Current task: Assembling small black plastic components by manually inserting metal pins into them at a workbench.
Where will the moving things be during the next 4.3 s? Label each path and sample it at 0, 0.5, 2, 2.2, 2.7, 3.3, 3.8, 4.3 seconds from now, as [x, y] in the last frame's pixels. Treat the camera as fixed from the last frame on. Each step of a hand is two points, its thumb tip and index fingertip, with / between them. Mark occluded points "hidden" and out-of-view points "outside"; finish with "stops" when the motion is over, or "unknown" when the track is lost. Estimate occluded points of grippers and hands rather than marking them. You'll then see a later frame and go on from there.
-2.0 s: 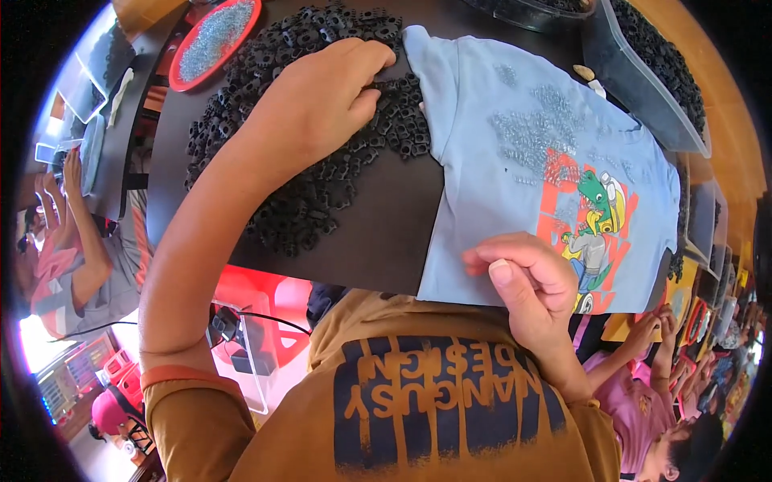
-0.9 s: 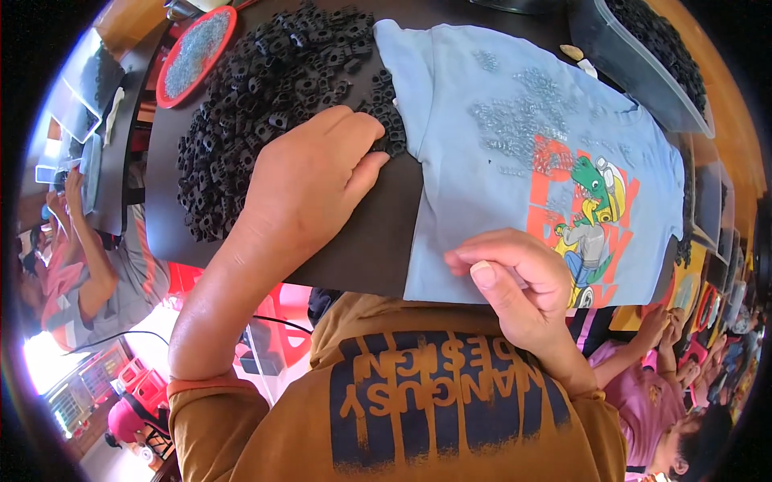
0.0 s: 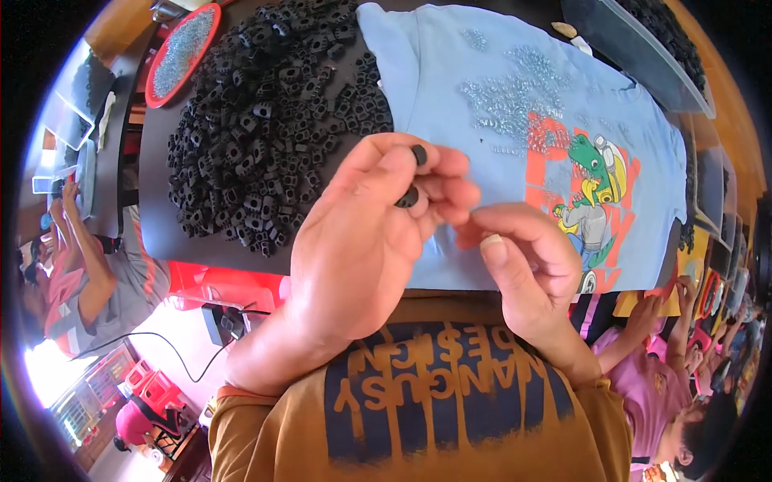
black plastic cord-lock housing: [408, 196] hidden [472, 242] [472, 241] [466, 246] [461, 249] [466, 245] [473, 249]
black plastic cord-lock plunger: [417, 154] [488, 209] [464, 233] [462, 231] [462, 233] [451, 241] hidden hidden
left hand: [395, 150]/[439, 154] [469, 208]/[499, 194] [450, 248]/[456, 220] [446, 243]/[452, 221] [448, 242]/[456, 228] [427, 249]/[439, 231] [426, 243]/[443, 234] [431, 255]/[460, 238]
right hand: [478, 249]/[474, 225] [463, 250]/[473, 216] [457, 257]/[469, 233] unknown

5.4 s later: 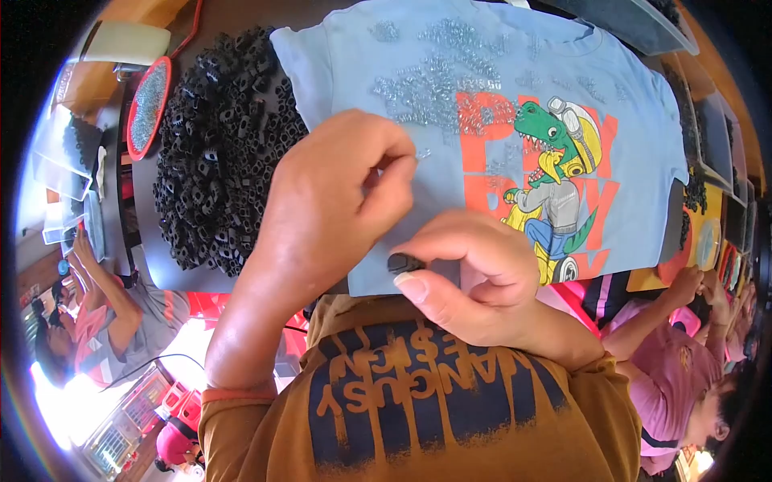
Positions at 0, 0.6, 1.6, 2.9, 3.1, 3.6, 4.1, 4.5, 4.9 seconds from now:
black plastic cord-lock housing: [405, 263] [418, 242] [407, 255] [398, 274] [396, 270] [390, 246] [387, 229] [407, 259] hidden
small metal coil spring: [422, 155] [382, 237] [384, 241] hidden hidden hidden hidden hidden hidden
left hand: [396, 170]/[393, 162] [362, 249]/[355, 226] [369, 256]/[371, 230] [354, 271]/[373, 255] [359, 272]/[376, 258] [359, 244]/[360, 233] [346, 237]/[351, 205] [345, 252]/[361, 212] [367, 261]/[401, 241]
right hand: [403, 285]/[402, 262] [410, 263]/[410, 242] [399, 271]/[406, 251] [397, 298]/[398, 278] [398, 291]/[400, 279] [390, 277]/[396, 256] [390, 264]/[397, 243] [414, 285]/[407, 257] outside

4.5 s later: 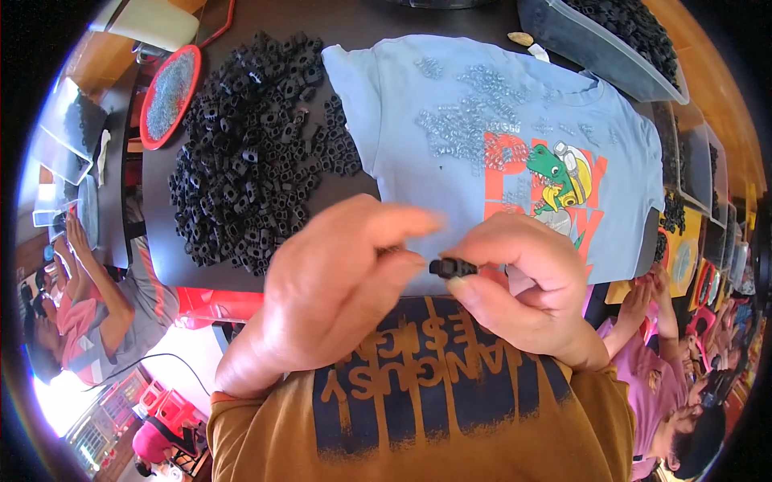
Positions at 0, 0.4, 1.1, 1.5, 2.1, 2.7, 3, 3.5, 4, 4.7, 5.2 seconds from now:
black plastic cord-lock housing: [452, 268] hidden hidden hidden hidden [506, 293] [498, 292] [486, 281] [487, 286] [516, 268] [486, 248]
left hand: [404, 260]/[424, 230] [415, 268]/[446, 253] [443, 296]/[464, 279] [441, 290]/[462, 274] [425, 282]/[438, 266] [460, 298]/[479, 286] [459, 291]/[482, 284] [460, 278]/[482, 260] [450, 468]/[480, 432] outside [434, 248]/[460, 220]
right hand: [455, 287]/[454, 266] [534, 475]/[528, 456] outside [534, 477]/[559, 459] [537, 325]/[526, 314] [484, 303]/[488, 257] [476, 307]/[482, 261] [464, 302]/[471, 263] [473, 303]/[456, 259] [501, 294]/[493, 241] [474, 271]/[463, 226]

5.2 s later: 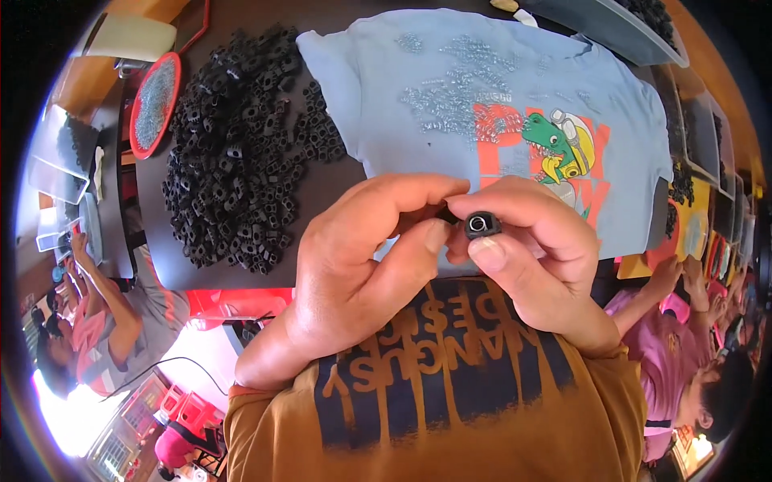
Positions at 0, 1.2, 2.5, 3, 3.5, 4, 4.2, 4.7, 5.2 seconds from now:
black plastic cord-lock housing: [481, 225] [467, 246] [466, 287] [457, 264] [449, 275] [457, 262] [472, 120] hidden hidden
black plastic cord-lock plunger: [446, 214] [450, 232] [460, 278] [453, 255] [451, 261] [447, 239] [464, 108] hidden hidden
left hand: [426, 230]/[452, 197] [438, 246]/[445, 215] [427, 291]/[453, 257] [447, 271]/[446, 233] [425, 271]/[438, 230] [440, 278]/[434, 195] [416, 266]/[417, 215] [415, 263]/[424, 241] [295, 180]/[291, 158]
right hand: [470, 252]/[454, 203] [463, 275]/[464, 241] [468, 300]/[461, 288] [472, 276]/[453, 264] [489, 269]/[455, 260] [488, 258]/[455, 238] [496, 138]/[478, 110] unknown

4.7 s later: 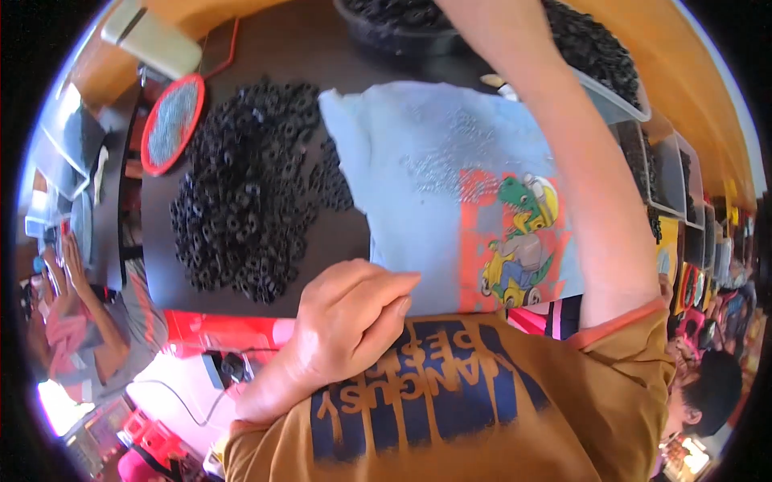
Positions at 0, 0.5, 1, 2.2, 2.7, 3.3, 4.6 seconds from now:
left hand: [405, 298]/[414, 279] [305, 223]/[304, 203] [308, 186]/[304, 172] [271, 266]/[289, 248] [343, 296]/[364, 293] [345, 300]/[365, 297] [425, 219]/[434, 204]
right hand: outside [467, 286]/[465, 264] [446, 290]/[441, 275] [348, 286]/[332, 265] [260, 174]/[256, 163] [271, 191]/[257, 180] [446, 319]/[445, 287]

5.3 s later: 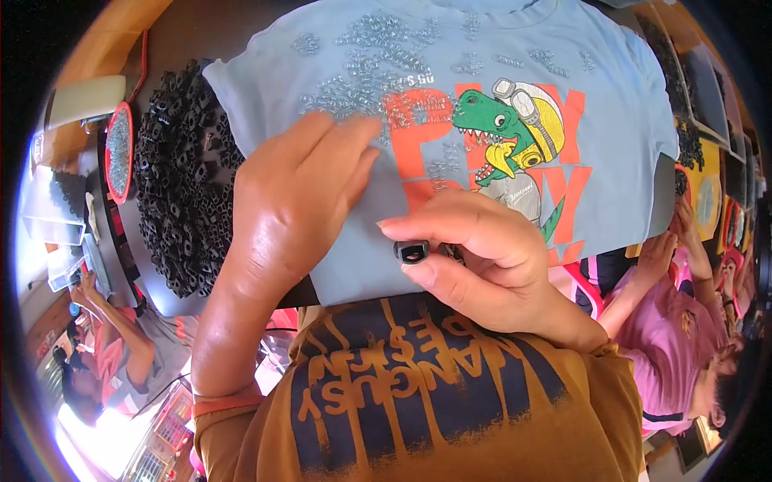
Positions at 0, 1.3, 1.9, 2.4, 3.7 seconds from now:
small metal coil spring: hidden [402, 237] [400, 253] [409, 250] [422, 257]
left hand: [356, 164]/[372, 130] [393, 248]/[395, 226] [365, 267]/[388, 231] [336, 269]/[374, 203] [377, 258]/[379, 229]
right hand: [412, 279]/[390, 230] [407, 280]/[400, 242] [404, 276]/[397, 242] [410, 273]/[395, 238] [417, 284]/[402, 245]

